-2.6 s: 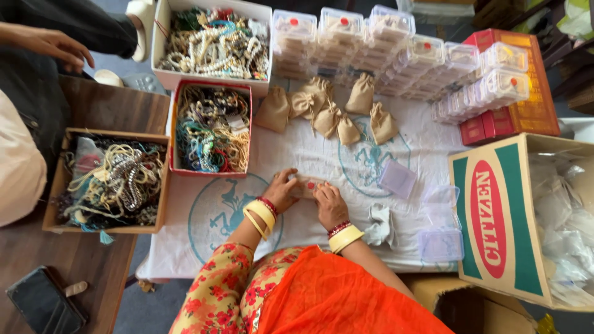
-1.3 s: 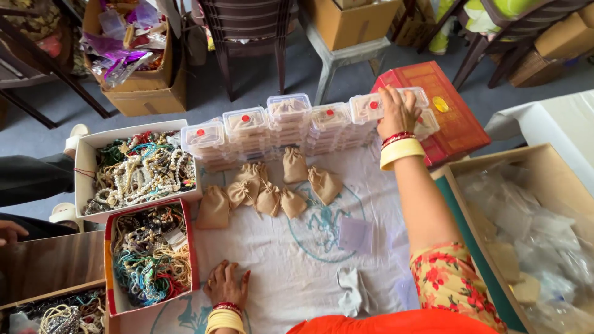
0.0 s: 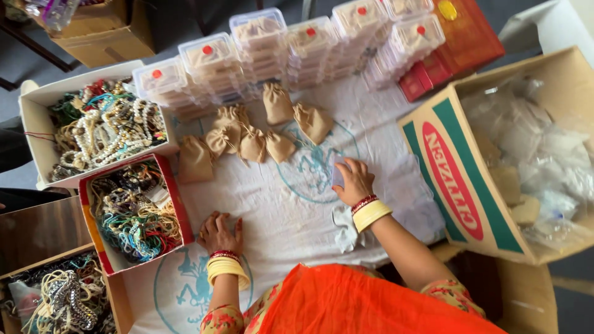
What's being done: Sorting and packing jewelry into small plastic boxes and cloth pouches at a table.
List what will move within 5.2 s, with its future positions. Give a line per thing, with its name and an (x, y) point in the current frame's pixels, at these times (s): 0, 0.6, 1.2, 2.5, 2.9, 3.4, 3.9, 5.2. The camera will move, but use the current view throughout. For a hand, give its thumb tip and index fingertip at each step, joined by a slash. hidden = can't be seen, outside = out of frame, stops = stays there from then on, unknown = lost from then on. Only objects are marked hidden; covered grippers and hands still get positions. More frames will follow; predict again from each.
square translucent lilac plastic case: (341, 173) (335, 189) (404, 172) (69, 317) (76, 330) stops
small clear plastic box with hinged lid: (406, 192) (406, 192) (406, 192) (406, 192) (410, 192) (352, 192) (330, 222) (329, 211)
pale grey wiping cloth: (346, 230) (346, 230) (346, 230) (346, 230) (346, 230) (346, 230) hidden (324, 212)
left hand: (239, 220)/(226, 215) (236, 220)/(222, 215) (321, 224)/(314, 204) (112, 282)/(72, 322) (213, 204)/(187, 203) (322, 222)/(311, 199) (299, 212)/(313, 208) (304, 225)/(307, 183)
right hand: (334, 189)/(336, 165) (324, 206)/(339, 171) (428, 166)/(390, 149) (405, 194)/(411, 180) (391, 216)/(403, 195) (363, 214)/(360, 215) (352, 230)/(353, 236) (325, 234)/(319, 224)

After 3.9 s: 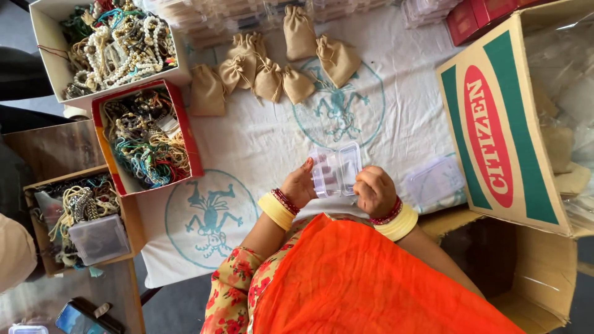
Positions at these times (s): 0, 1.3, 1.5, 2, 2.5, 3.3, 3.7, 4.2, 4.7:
small clear plastic box with hinged lid: (336, 171) (339, 157) (328, 166) (345, 152) (349, 146) (338, 145) (352, 152) (319, 157) (314, 163)
pale grey wiping cloth: hidden (325, 154) (325, 147) (326, 159) (342, 142) (332, 148) (328, 200) (339, 148) (322, 138)
left hand: (309, 159)/(325, 158) (302, 165)/(314, 124) (309, 149)/(321, 123) (309, 154)/(313, 112) (328, 150)/(322, 115) (328, 154)/(309, 118) (333, 177)/(314, 119) (293, 157)/(306, 118) (296, 163)/(300, 126)
right hand: (359, 182)/(359, 188) (326, 179)/(319, 166) (329, 160)/(322, 146) (323, 177)/(315, 170) (337, 151)/(329, 134) (327, 157)/(322, 145) (318, 180)/(315, 179) (357, 158)/(345, 150) (332, 152)/(322, 137)

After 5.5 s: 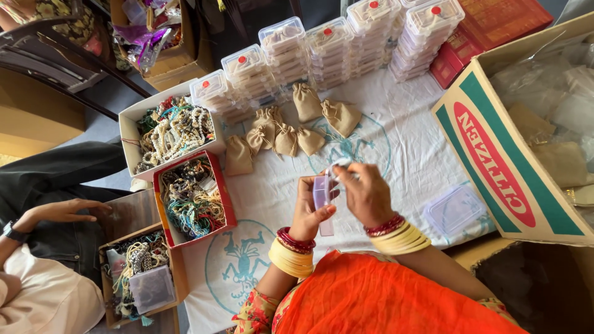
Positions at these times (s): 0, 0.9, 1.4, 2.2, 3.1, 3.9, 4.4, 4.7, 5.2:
small clear plastic box with hinged lid: (325, 193) (300, 178) (320, 201) (320, 182) (311, 178) (335, 196) (329, 202) (340, 180) (323, 195)
pale grey wiping cloth: (339, 168) (339, 200) (319, 176) (310, 197) (311, 194) (353, 155) (315, 170) (330, 161) (322, 171)
left hand: (332, 206)/(322, 179) (274, 182)/(284, 164) (298, 186)/(327, 173) (295, 177)/(312, 159) (280, 174)/(299, 151) (307, 181)/(322, 162) (303, 182)/(311, 175) (290, 182)/(301, 173) (294, 181)/(332, 167)
right hand: (346, 177)/(337, 167) (348, 205)/(337, 202) (325, 192)/(317, 176) (319, 209)/(311, 197) (320, 208)/(317, 199) (351, 162)/(355, 155) (338, 200)/(329, 170) (345, 179)/(345, 160) (322, 206)/(313, 187)

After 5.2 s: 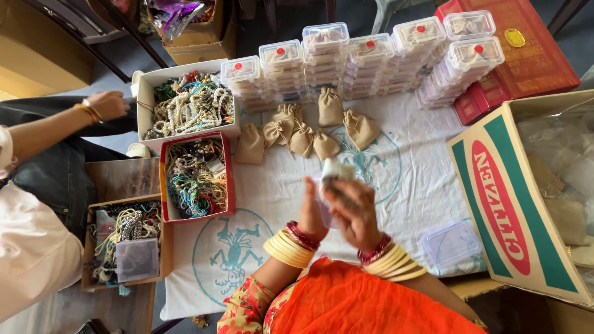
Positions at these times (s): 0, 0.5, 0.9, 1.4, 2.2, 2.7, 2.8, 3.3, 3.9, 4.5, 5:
small clear plastic box with hinged lid: (327, 199) (322, 180) (308, 163) (347, 188) (335, 182) (350, 203) (342, 197) (336, 159) (341, 185) (339, 186) (345, 201)
pale grey wiping cloth: (337, 174) (320, 169) (315, 183) (349, 163) (329, 176) (359, 233) (357, 227) (348, 197) (341, 219) (345, 237) (371, 236)
left hand: (302, 180)/(340, 175) (305, 171)/(326, 157) (278, 156)/(305, 141) (330, 186)/(343, 164) (325, 187)/(345, 170) (328, 223)/(341, 178) (313, 213)/(328, 168) (313, 189)/(305, 150) (324, 180)/(352, 165) (316, 198)/(320, 158) (347, 221)/(344, 171)
right hand: (330, 209)/(324, 189) (326, 198)/(317, 174) (328, 217)/(316, 198) (364, 174)/(354, 158) (332, 199)/(325, 168) (354, 191)/(339, 185) (358, 187)/(343, 181) (349, 195)/(351, 188) (336, 199)/(335, 195) (337, 211)/(330, 205) (350, 202)/(345, 202)

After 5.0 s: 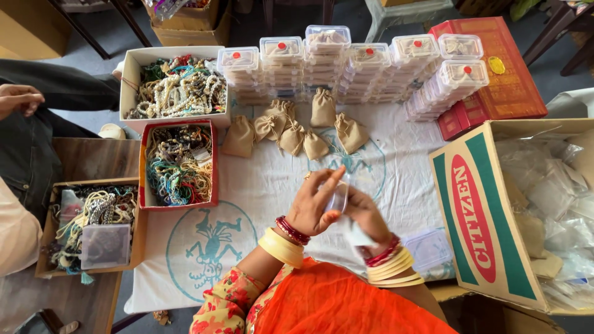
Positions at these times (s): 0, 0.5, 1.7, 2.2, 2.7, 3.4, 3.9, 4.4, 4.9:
small clear plastic box with hinged lid: (338, 197) (319, 177) (315, 182) (313, 174) (313, 180) (330, 184) (330, 184) (341, 178) (335, 194)
pale grey wiping cloth: (356, 234) (353, 203) (325, 180) (331, 215) (351, 233) (344, 210) (385, 207) (392, 214) (392, 214)
small beige drawstring pouch: (316, 146) (316, 146) (316, 146) (316, 146) (316, 146) (316, 146) (312, 145) (339, 169) (338, 193)
left hand: (340, 216)/(340, 167) (293, 177)/(308, 161) (287, 172)/(309, 165) (283, 167)/(300, 156) (279, 179)/(299, 168) (302, 161)/(296, 160) (301, 153)/(298, 156) (320, 190)/(323, 184) (318, 216)/(330, 212)
right hand: (340, 199)/(334, 198) (356, 184)/(356, 178) (325, 198)/(321, 192) (329, 198)/(323, 192) (329, 217)/(326, 200) (339, 217)/(334, 211) (373, 210)/(379, 193) (361, 190)/(363, 177) (341, 223)/(339, 206)

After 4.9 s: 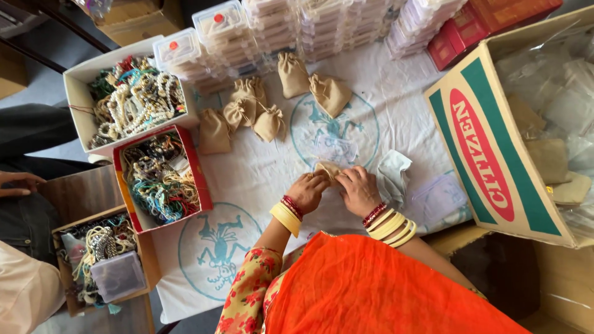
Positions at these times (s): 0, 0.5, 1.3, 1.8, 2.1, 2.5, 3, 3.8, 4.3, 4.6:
small clear plastic box with hinged lid: (332, 160) (332, 157) (331, 161) (328, 173) (329, 171) (328, 172) (327, 169) (347, 12) (373, 55) (372, 53)
small beige drawstring pouch: (328, 171) (326, 170) (320, 174) (319, 174) (323, 170) (325, 170) (322, 168) (344, 12) (372, 55) (372, 53)
left hand: (318, 190)/(329, 183) (322, 185)/(326, 180) (319, 191)/(319, 171) (322, 194)/(306, 169) (326, 195)/(317, 168) (315, 183)/(320, 170) (325, 188)/(308, 162) stops
right hand: (343, 192)/(336, 176) (344, 186)/(338, 172) (338, 182)/(335, 179) (344, 178)/(345, 162) (341, 190)/(338, 181) (337, 186)/(339, 183) (338, 182)/(334, 153) (359, 31)/outside (377, 78)/(368, 49) (361, 90)/(357, 59)

